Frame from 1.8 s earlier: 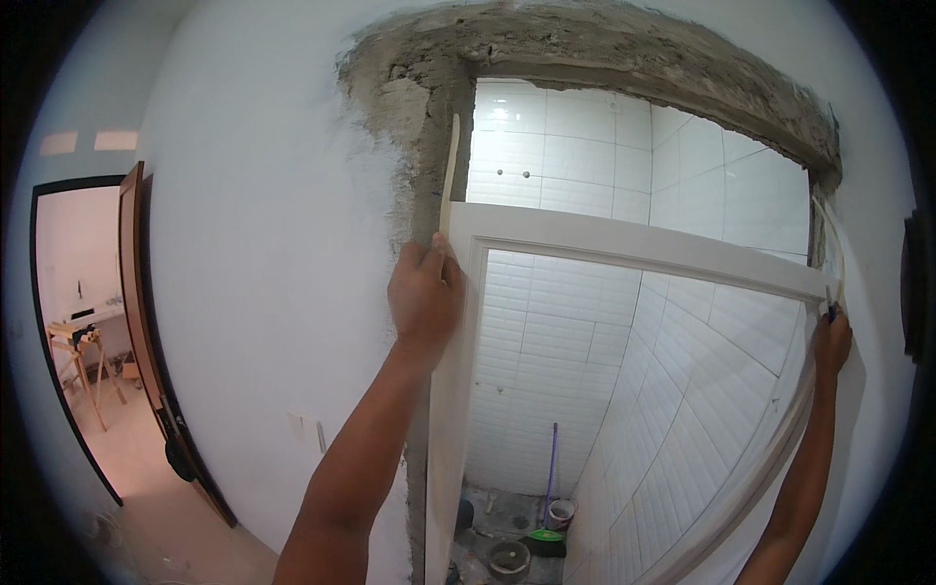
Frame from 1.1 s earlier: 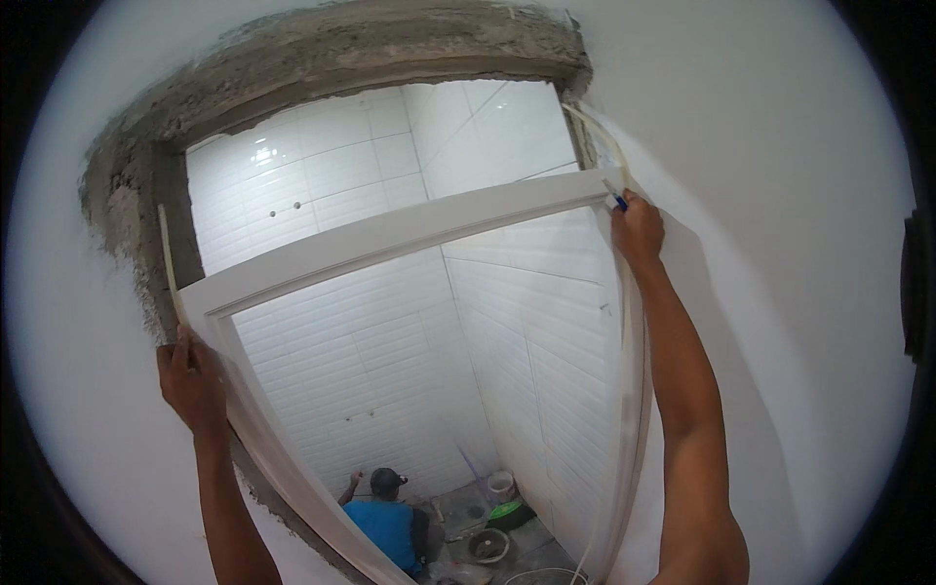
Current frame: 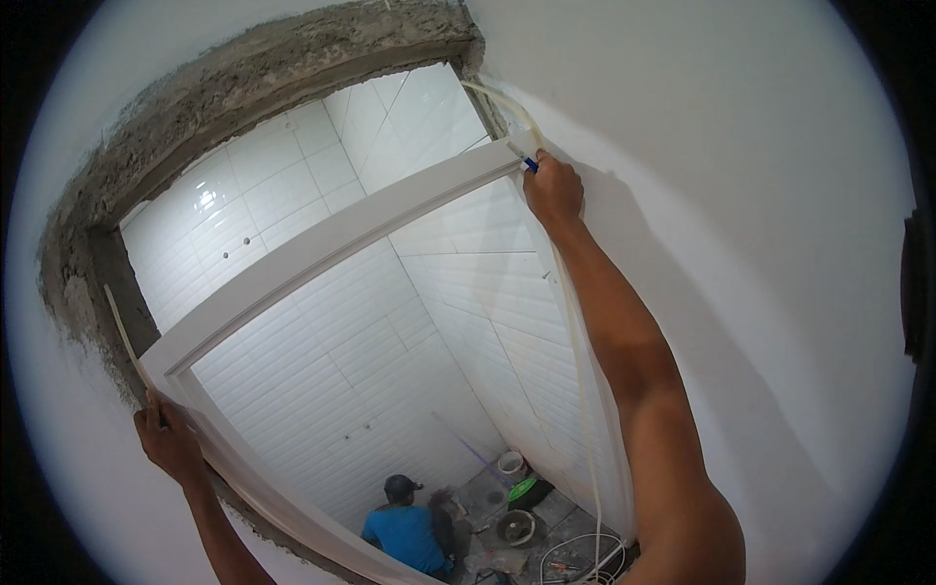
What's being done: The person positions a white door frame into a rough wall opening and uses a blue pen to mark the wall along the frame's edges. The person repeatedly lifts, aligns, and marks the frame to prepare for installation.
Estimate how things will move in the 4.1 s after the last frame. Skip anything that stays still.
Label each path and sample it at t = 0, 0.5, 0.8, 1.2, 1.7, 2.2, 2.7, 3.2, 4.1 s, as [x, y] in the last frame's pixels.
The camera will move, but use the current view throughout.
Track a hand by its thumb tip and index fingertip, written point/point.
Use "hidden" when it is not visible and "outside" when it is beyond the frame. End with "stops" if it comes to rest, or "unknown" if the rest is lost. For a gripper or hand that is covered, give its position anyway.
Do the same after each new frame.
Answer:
translucent water level hose: [124, 336] [124, 337] [124, 337] [125, 337] [137, 328] [154, 314] [172, 292] [193, 273] [188, 294]
blue marker pen: [531, 164] [534, 163] [533, 163] [536, 162] [557, 156] [568, 150] [573, 146] stops
left hand: [158, 404]/[147, 390] [160, 403]/[150, 390] [160, 404]/[150, 391] [161, 404]/[152, 391] [174, 394]/[169, 386] [175, 389]/[171, 383] [177, 386]/[181, 386] [183, 387]/[176, 379] [184, 389]/[178, 382]
right hand: [531, 173]/[538, 158] [533, 174]/[539, 157] [533, 168]/[541, 166] [534, 168]/[542, 166] [549, 158]/[556, 148] [563, 152]/[571, 143] [565, 147]/[577, 148] [575, 145]/[583, 137] [574, 152]/[583, 145]

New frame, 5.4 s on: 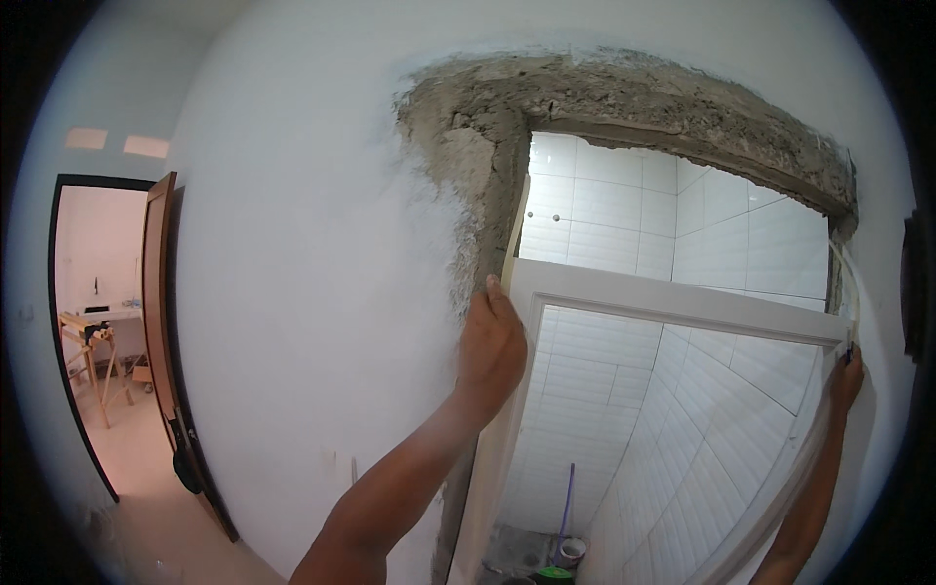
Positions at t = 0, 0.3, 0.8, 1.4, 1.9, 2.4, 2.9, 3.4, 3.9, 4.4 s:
translucent water level hose: [516, 231] [514, 272] [465, 411] [298, 503] [280, 500] [284, 498] [289, 499] [296, 500] [301, 500] [304, 502]
blue marker pen: [848, 354] [837, 397] [529, 510] [469, 317] [472, 292] stops
whitish pen cap: hidden hidden [513, 516] [442, 361] [446, 329] [449, 325] stops
left hand: [505, 316]/[489, 297] [510, 346]/[494, 333] [495, 417]/[496, 431] [301, 525]/[316, 540] [281, 529]/[292, 544] [285, 527]/[293, 542] [289, 528]/[297, 538] [294, 526]/[302, 541] [301, 526]/[308, 537] [303, 529]/[309, 541]
right hand: [847, 355]/[855, 344] [833, 383]/[843, 364] [514, 489]/[516, 460] [473, 294]/[488, 277] [474, 272]/[498, 263] stops

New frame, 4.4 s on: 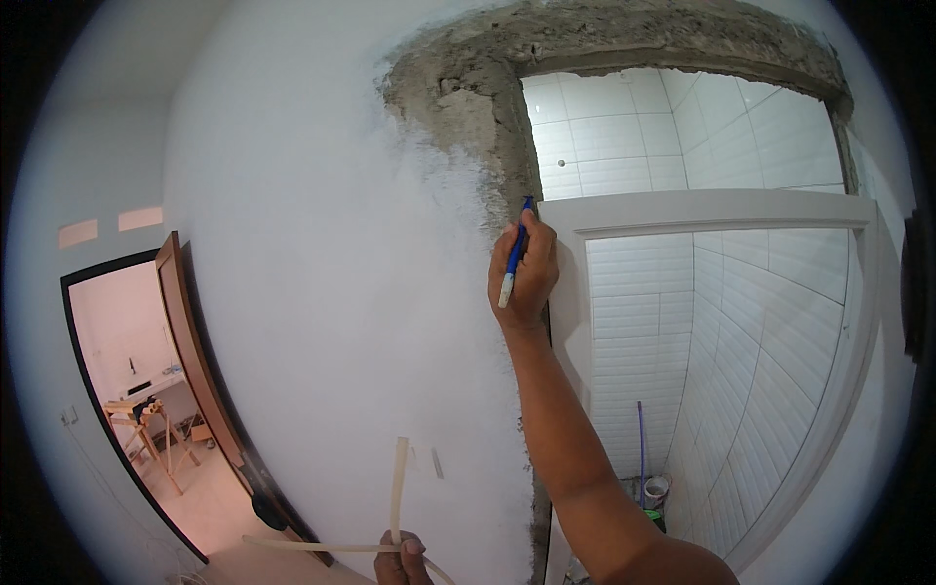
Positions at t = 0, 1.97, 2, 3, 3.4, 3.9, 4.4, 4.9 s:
translucent water level hose: [396, 512] [414, 519] [414, 519] [512, 530] outside [591, 502] [740, 255] [694, 264]
blue marker pen: [516, 250] [519, 254] [519, 254] [540, 494] [577, 572] [684, 430] [771, 269] [675, 116]
whitish pen cap: [506, 291] [508, 297] [508, 295] [538, 481] outside [665, 459] [754, 243] [652, 97]
left hand: [402, 539]/[410, 549] [418, 545]/[425, 554] [418, 545]/[426, 554] [508, 563]/[509, 576] outside [600, 526]/[595, 539] [756, 323]/[734, 309] [706, 292]/[708, 304]
right hand: [512, 228]/[525, 215] [513, 235]/[526, 220] [514, 234]/[528, 219] [503, 514]/[496, 487] outside/[553, 553] [667, 441]/[642, 395] [730, 296]/[755, 305] [664, 150]/[680, 154]

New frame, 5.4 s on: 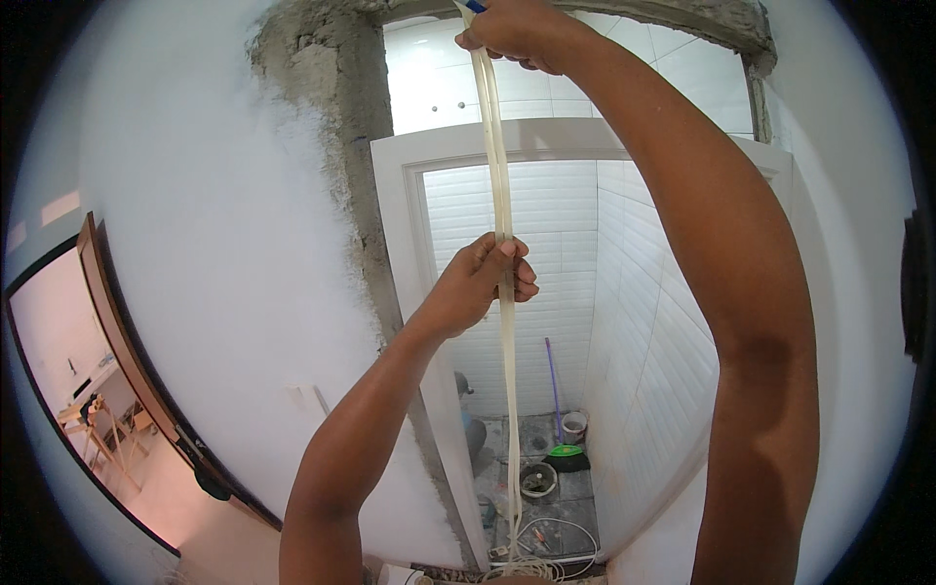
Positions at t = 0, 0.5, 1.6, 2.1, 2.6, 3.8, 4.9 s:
translucent water level hose: [500, 190] [502, 192] [508, 166] [493, 141] [494, 143] [494, 142] [502, 144]
blue marker pen: [475, 6] [474, 12] [487, 33] [474, 39] [476, 40] [479, 46] [488, 48]
whitish pen cap: [474, 15] [455, 0] [460, 19] [444, 24] [447, 25] [451, 31] [460, 33]
left hand: [510, 236]/[524, 256] [518, 246]/[519, 274] [525, 212]/[520, 227] [517, 173]/[494, 192] stops
right hand: [471, 40]/[495, 52] [486, 41]/[496, 55] [480, 80]/[500, 82] [467, 90]/[487, 91] [469, 89]/[489, 91] [470, 96]/[489, 97] [477, 97]/[497, 98]

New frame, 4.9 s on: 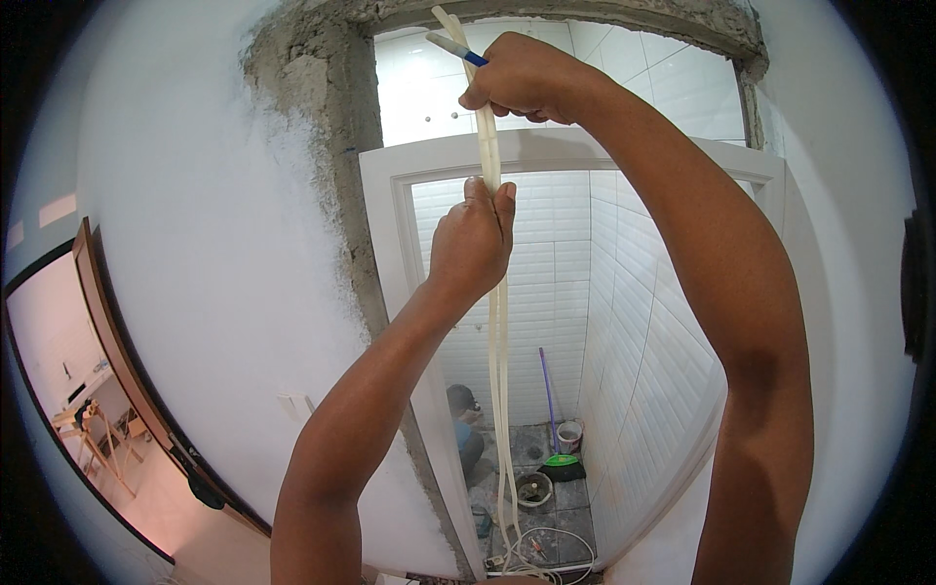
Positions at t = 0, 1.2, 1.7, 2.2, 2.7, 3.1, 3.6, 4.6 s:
translucent water level hose: [490, 155] [493, 159] [460, 254] [496, 360] [482, 362] [482, 356] [526, 380] [558, 317]
blue marker pen: [475, 58] [481, 65] [519, 292] [559, 390] [599, 374] [599, 379] [625, 402] hidden
whitish pen cap: [448, 44] [454, 51] [496, 280] [541, 380] [528, 380] [531, 378] [567, 389] hidden
left hand: [509, 190]/[489, 201] [512, 193]/[490, 204] [481, 282]/[484, 302] [528, 370]/[526, 373] [520, 364]/[512, 372] [519, 364]/[521, 374] [562, 390]/[561, 388] [566, 342]/[573, 347]
right hand: [464, 108]/[484, 109] [469, 112]/[491, 114] [513, 294]/[524, 301] [549, 396]/[570, 407] [585, 382]/[595, 383] [619, 369]/[608, 367] [645, 397]/[624, 397] outside

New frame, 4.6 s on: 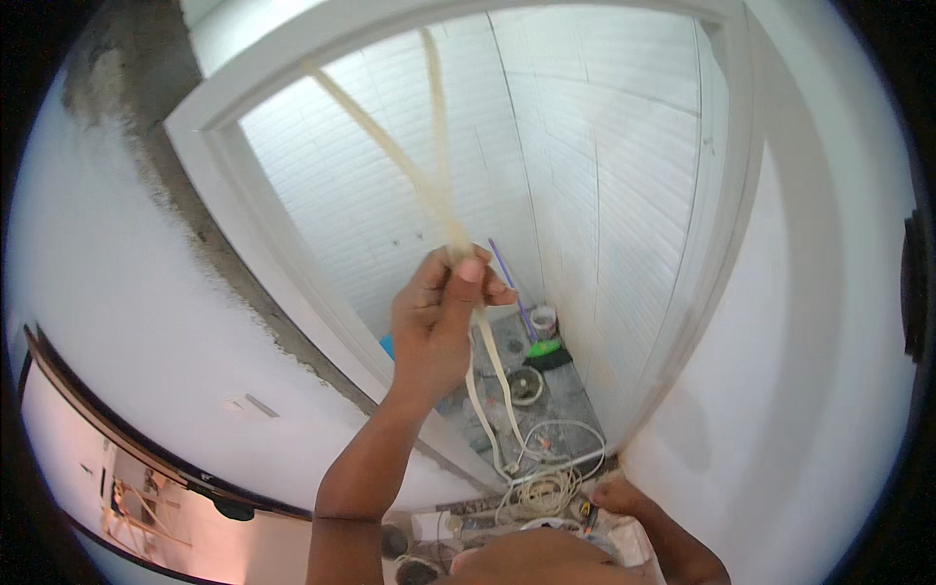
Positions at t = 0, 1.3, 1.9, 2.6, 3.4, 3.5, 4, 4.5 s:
translucent water level hose: [450, 227] [188, 99] [154, 99] [146, 88] stops
left hand: [468, 260]/[486, 260] [195, 162]/[193, 160] [183, 171]/[180, 169] [172, 173]/[170, 168] [169, 171]/[167, 167] stops
right hand: [589, 498]/[594, 500] [745, 67]/[740, 65] [737, 67]/[739, 51] [734, 52]/[734, 25] stops

